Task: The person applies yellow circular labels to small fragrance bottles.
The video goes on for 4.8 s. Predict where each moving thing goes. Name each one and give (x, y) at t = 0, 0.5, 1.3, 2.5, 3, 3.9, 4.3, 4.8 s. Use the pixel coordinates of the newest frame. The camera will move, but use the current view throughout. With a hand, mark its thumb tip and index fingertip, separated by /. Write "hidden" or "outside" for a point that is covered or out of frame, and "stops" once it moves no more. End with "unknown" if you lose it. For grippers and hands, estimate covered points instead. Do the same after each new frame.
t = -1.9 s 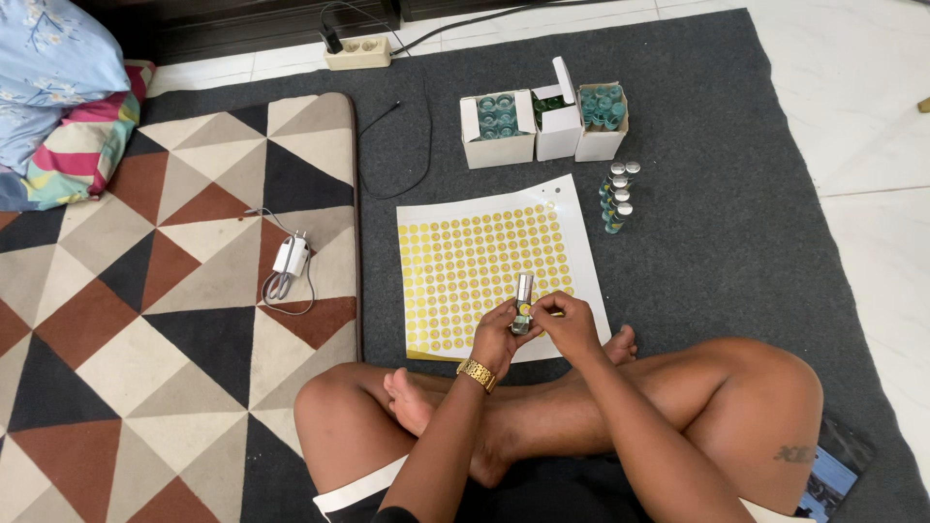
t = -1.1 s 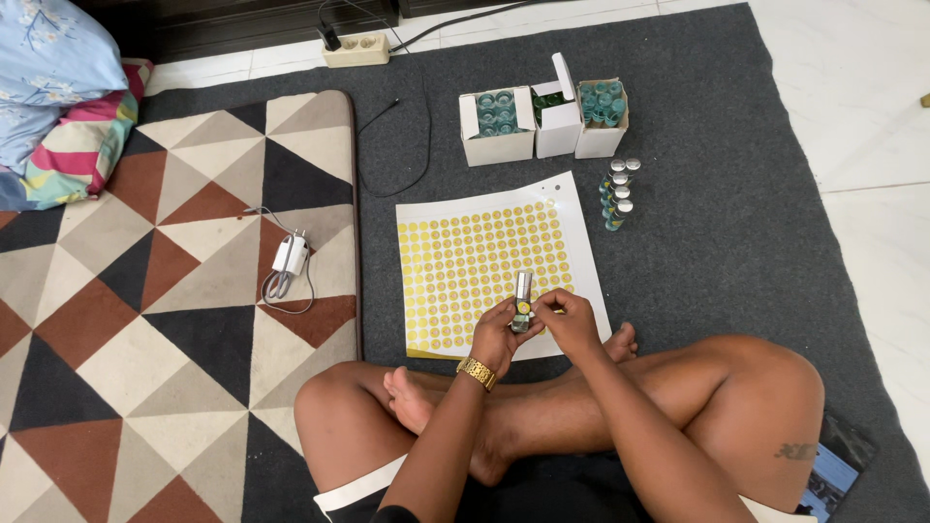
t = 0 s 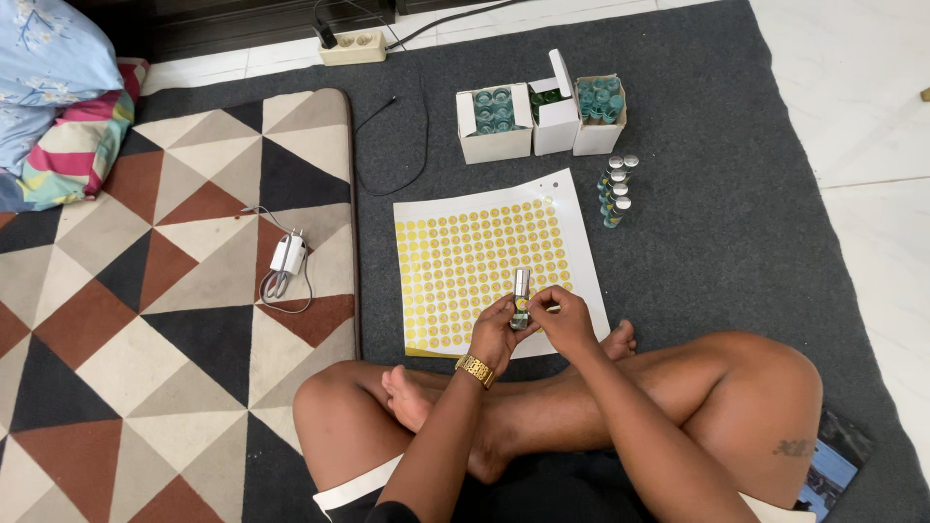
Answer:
left hand: (511, 302)/(522, 295) (512, 302)/(524, 294) (514, 302)/(527, 291) (516, 303)/(529, 291) (522, 309)/(532, 287) stops

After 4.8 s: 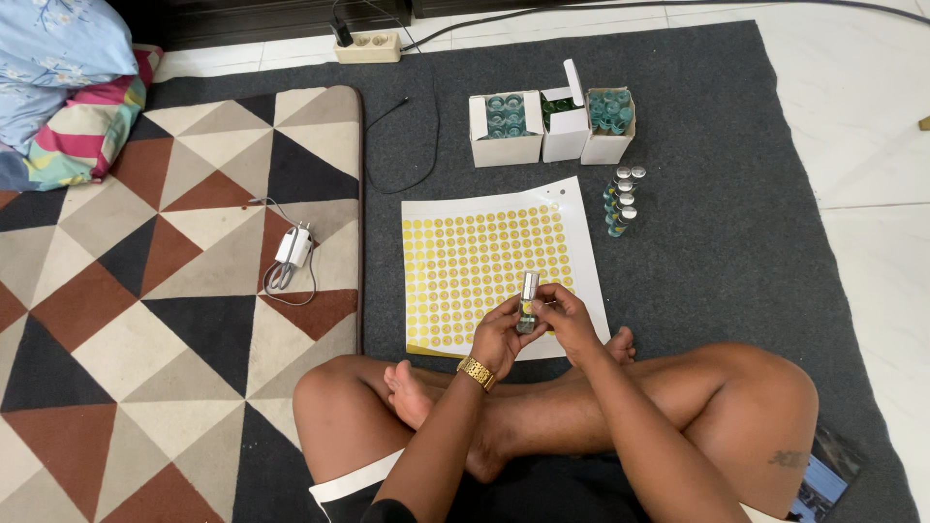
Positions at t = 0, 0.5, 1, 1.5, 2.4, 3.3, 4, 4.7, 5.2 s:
left hand: (520, 315)/(532, 293) (519, 314)/(529, 292) (518, 313)/(529, 291) (524, 317)/(535, 293) (514, 303)/(518, 283) (516, 292)/(527, 286) (512, 290)/(528, 287) (516, 295)/(531, 290) (508, 292)/(525, 290)
right hand: (534, 300)/(534, 296) (534, 306)/(532, 294) (526, 310)/(531, 294) (531, 301)/(534, 298) (527, 305)/(524, 307) (523, 313)/(522, 309) (521, 312)/(519, 311) (524, 297)/(522, 316) (513, 318)/(516, 320)

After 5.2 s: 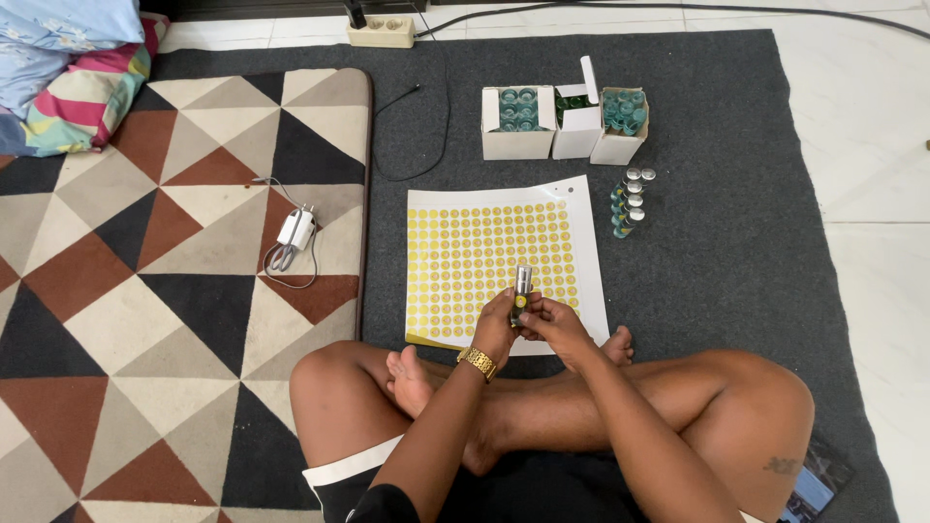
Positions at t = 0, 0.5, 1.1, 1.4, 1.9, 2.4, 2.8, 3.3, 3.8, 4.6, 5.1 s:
left hand: (514, 286)/(530, 286) (527, 293)/(531, 286) (522, 299)/(529, 287) (524, 302)/(530, 287) (525, 302)/(531, 285) (524, 303)/(530, 286) (519, 295)/(528, 285) (519, 294)/(527, 286) (521, 300)/(530, 286) stops

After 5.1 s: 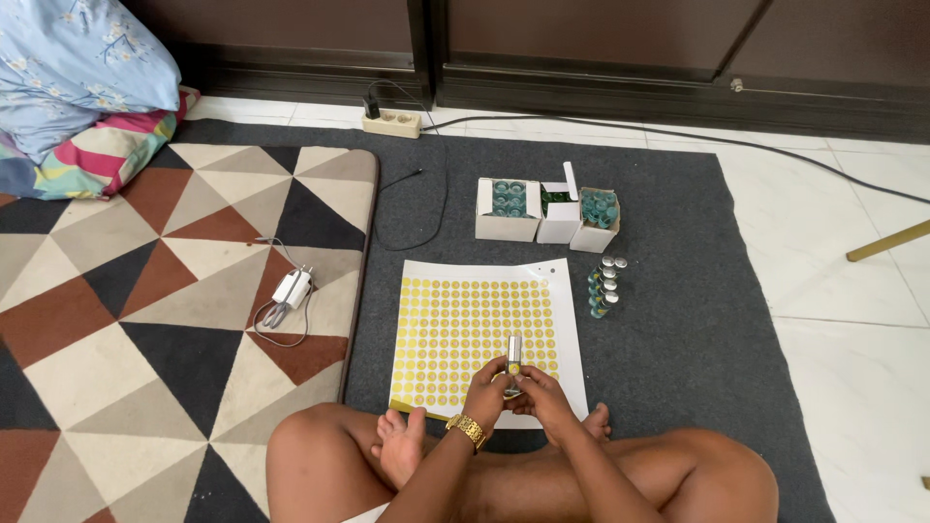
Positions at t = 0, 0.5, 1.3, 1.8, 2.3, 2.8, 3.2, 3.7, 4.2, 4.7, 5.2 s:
small glass fragrance bottle with silver cap: (513, 365) (518, 367) (520, 361) (539, 355) (543, 351) (545, 352) (545, 352) (543, 354) stops
round yellow label sticker: (513, 369) (515, 371) (518, 366) (539, 360) (543, 356) (545, 356) (545, 358) stops
right hand: (515, 378)/(510, 375) (520, 366)/(516, 372) (522, 367)/(518, 363) (543, 358)/(531, 353) stops

